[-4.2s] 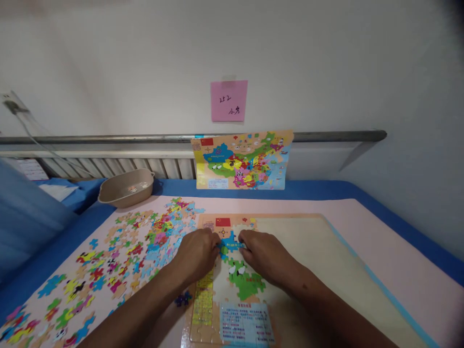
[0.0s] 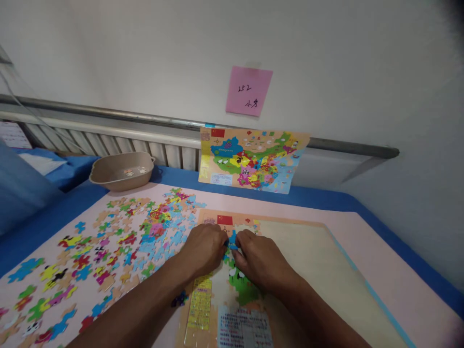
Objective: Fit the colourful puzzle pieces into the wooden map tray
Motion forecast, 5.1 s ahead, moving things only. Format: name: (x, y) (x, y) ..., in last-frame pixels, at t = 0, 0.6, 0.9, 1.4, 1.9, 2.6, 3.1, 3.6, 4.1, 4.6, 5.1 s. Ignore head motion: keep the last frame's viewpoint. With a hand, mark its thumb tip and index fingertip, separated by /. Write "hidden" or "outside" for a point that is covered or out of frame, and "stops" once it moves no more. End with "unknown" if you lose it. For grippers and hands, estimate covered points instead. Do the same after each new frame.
left hand: (222, 245)/(221, 249) (223, 246)/(228, 247) (222, 246)/(228, 247) (222, 246)/(227, 248) (222, 246)/(228, 247) (223, 246)/(227, 248) (222, 246)/(227, 246) (221, 245)/(228, 246) (220, 245)/(227, 247) (225, 241)/(229, 243) (227, 238)/(229, 241)

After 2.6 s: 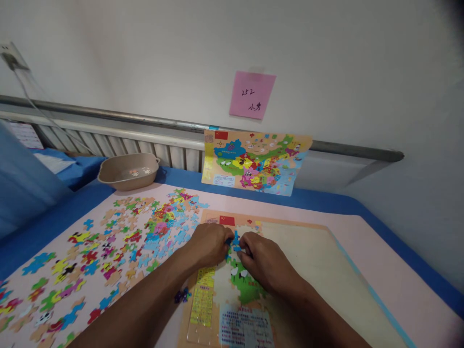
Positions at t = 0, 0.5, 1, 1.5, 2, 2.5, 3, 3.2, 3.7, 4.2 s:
left hand: (225, 246)/(229, 248) (224, 246)/(229, 246) (223, 245)/(230, 246) (223, 245)/(229, 247) (227, 241)/(231, 243) (229, 238)/(231, 241) (238, 233)/(234, 234) (235, 246)/(235, 247) (235, 238)/(233, 241) (235, 237)/(231, 239)
right hand: (244, 253)/(244, 252) (243, 252)/(244, 252) (242, 252)/(243, 252) (242, 252)/(242, 252) (242, 252)/(242, 250) (241, 252)/(243, 250) (247, 236)/(242, 236) (250, 232)/(245, 232) (249, 238)/(242, 230) (243, 243)/(240, 228)

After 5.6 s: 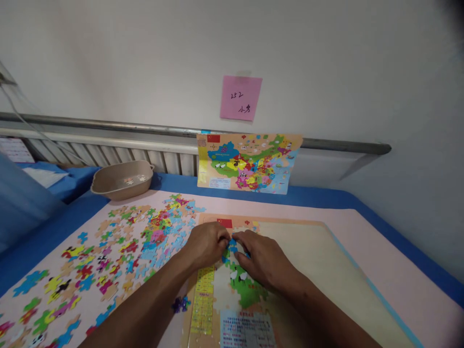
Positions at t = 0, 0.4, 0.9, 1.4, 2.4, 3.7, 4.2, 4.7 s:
small blue puzzle piece: (233, 245) (233, 245) (232, 246) (232, 247) (233, 246) (241, 244) (244, 243) (247, 241)
left hand: (222, 241)/(229, 243) (223, 242)/(230, 243) (223, 240)/(228, 242) (223, 243)/(229, 245) (226, 247)/(229, 252) (225, 247)/(227, 252) stops
right hand: (239, 255)/(233, 242) (238, 254)/(233, 246) (237, 254)/(235, 248) (236, 254)/(233, 248) (237, 251)/(237, 249) (246, 252)/(245, 249) (250, 255)/(245, 256) (250, 264)/(247, 266)

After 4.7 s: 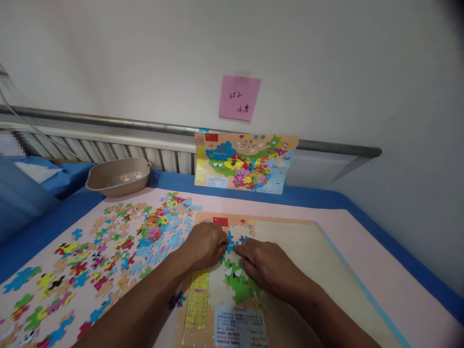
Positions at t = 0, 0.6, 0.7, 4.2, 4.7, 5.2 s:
puzzle piece with pale backing: hidden hidden hidden (156, 318) outside (216, 306)
right hand: (245, 261)/(242, 263) (240, 253)/(238, 253) (240, 254)/(239, 256) (156, 245)/(128, 275) (115, 298)/(99, 331) (239, 243)/(213, 252)

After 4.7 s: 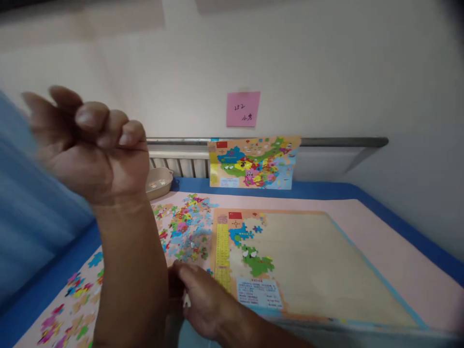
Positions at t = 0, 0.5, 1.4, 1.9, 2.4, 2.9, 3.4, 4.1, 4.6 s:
bright blue puzzle piece: hidden (241, 230) (243, 243) (244, 246) (246, 253) (268, 237) (262, 241) (257, 242) (262, 234)
puzzle piece with pale backing: (186, 301) (239, 266) hidden hidden hidden hidden hidden hidden hidden
left hand: (32, 114)/(59, 90) (238, 216)/(241, 226) unknown
right hand: (171, 260)/(163, 282) (252, 222)/(233, 234) (253, 231)/(242, 236) (249, 250)/(245, 245) (254, 258)/(247, 249) (273, 240)/(269, 236) (265, 246)/(263, 240) (263, 249)/(260, 243) (264, 238)/(262, 235)

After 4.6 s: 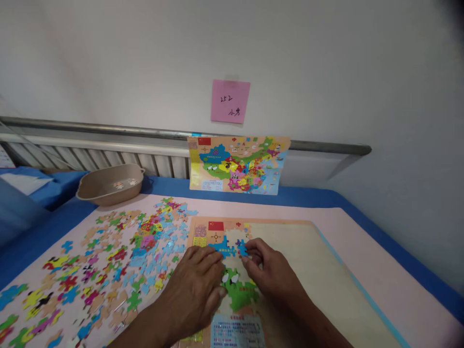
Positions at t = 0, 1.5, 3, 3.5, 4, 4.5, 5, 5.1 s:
left hand: (221, 286)/(230, 271) (217, 276)/(225, 270) unknown

